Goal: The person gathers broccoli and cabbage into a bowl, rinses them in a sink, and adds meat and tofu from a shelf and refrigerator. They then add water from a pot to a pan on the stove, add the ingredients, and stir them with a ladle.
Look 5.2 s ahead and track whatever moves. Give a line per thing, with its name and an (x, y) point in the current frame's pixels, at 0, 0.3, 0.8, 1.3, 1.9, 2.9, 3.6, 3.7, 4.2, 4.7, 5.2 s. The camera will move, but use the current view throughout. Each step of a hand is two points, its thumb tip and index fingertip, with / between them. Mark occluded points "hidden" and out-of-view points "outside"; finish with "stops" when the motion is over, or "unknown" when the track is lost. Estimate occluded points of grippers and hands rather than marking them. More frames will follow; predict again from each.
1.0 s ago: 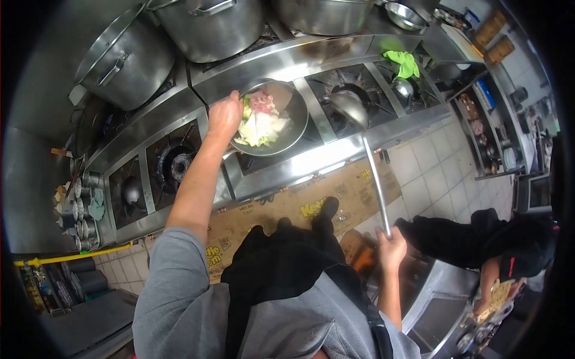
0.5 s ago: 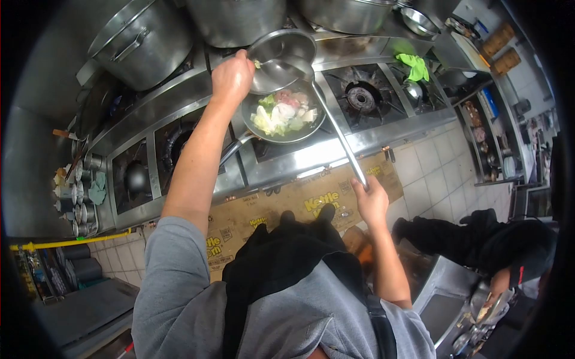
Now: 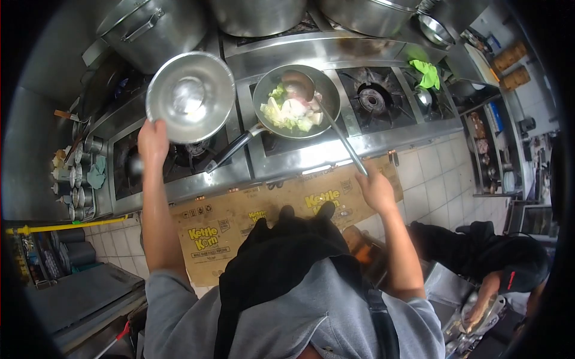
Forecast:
stainless steel mixing bowl: (190, 97) (178, 140) (182, 143) (183, 143) (185, 139) (191, 135) (264, 67) (269, 55) (256, 29) (380, 85) (409, 61)
long-handled steel ladle: (332, 124) (328, 133) (328, 130) (326, 130) (333, 131) (334, 130) (312, 118) (324, 127) (387, 131) (438, 197) (466, 202)
left hand: (159, 116)/(159, 115) (152, 167)/(155, 163) (156, 172)/(160, 168) (157, 170)/(164, 168) (158, 167)/(165, 166) (163, 160)/(170, 165) (225, 75)/(222, 73) (232, 63)/(229, 54) (228, 38)/(228, 28) (373, 80)/(373, 87) (495, 96)/(487, 103)
right hand: (360, 172)/(367, 174) (363, 189)/(373, 190) (356, 178)/(364, 181) (353, 178)/(360, 181) (351, 178)/(348, 186) (353, 187)/(360, 183) (368, 186)/(375, 180) (378, 190)/(384, 184) (414, 205)/(420, 201) (422, 239)/(420, 239) (450, 239)/(449, 238)

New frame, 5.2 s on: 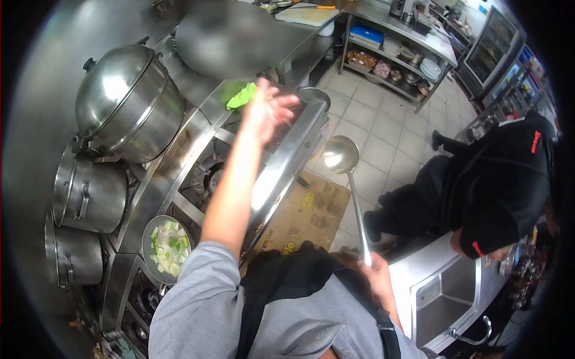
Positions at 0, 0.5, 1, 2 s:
stainless steel mixing bowl: (203, 133) (213, 87) (224, 51) (224, 51)
long-handled steel ladle: (356, 203) (304, 126) (278, 99) hidden
left hand: (263, 79)/(277, 87) (316, 126)/(316, 132) (262, 118)/(267, 127) (365, 63)/(361, 64)
right hand: (360, 260)/(361, 257) (346, 172)/(347, 173) (318, 95)/(318, 90) (425, 126)/(425, 128)

